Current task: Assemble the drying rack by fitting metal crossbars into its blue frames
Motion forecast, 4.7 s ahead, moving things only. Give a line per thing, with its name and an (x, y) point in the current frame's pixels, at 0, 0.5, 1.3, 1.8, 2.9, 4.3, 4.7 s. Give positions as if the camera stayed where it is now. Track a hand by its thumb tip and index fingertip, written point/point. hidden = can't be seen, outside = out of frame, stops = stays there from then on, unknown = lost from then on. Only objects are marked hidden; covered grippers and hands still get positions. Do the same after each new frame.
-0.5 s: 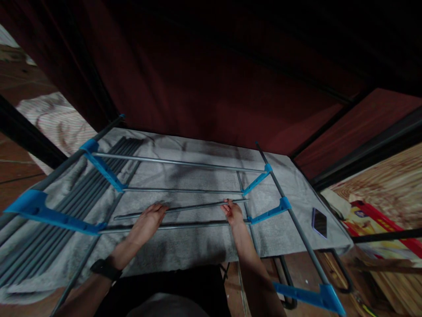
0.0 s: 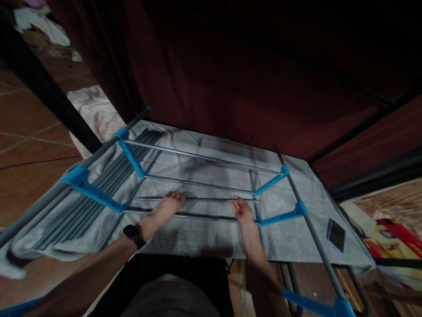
left hand: (175, 202)/(182, 202) (177, 202)/(185, 201) (177, 203)/(185, 202) (170, 199)/(177, 199) (167, 197)/(170, 197) (168, 197)/(170, 194) (167, 197)/(168, 193)

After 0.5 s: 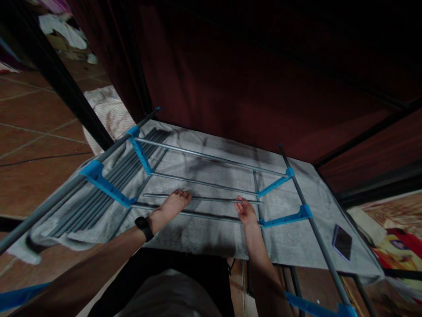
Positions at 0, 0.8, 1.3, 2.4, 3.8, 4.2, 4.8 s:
left hand: (182, 200)/(189, 199) (182, 201)/(189, 200) (175, 197)/(181, 197) (172, 195)/(175, 194) (173, 195)/(175, 192) (172, 194)/(173, 191) (171, 190)/(171, 187)

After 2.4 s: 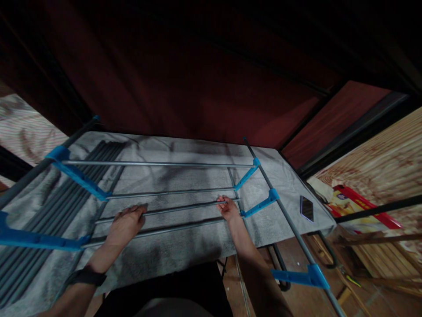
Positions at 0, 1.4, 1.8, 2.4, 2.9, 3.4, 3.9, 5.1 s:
left hand: (141, 216)/(145, 215) (142, 216)/(145, 212) (139, 216)/(142, 211) (138, 212)/(138, 208) (132, 214)/(124, 213) (130, 215)/(128, 211) stops

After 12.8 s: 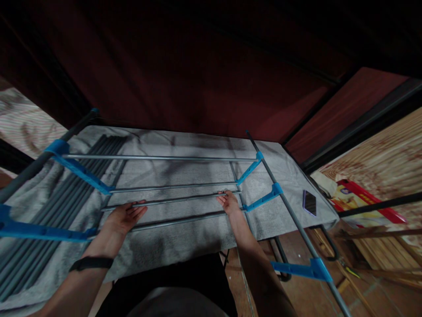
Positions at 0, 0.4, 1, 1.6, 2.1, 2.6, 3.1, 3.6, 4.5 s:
gray metal crossbar: (175, 200) (175, 200) (174, 199) (172, 199) (171, 200) (172, 201) (173, 203) (169, 201) (164, 202)
left hand: (136, 207)/(133, 202) (136, 206)/(132, 202) (136, 203)/(132, 203) (136, 201)/(135, 201) (144, 210)/(146, 207) (152, 213)/(152, 205) (152, 212)/(151, 207) (150, 207)/(152, 202) (138, 210)/(138, 203)

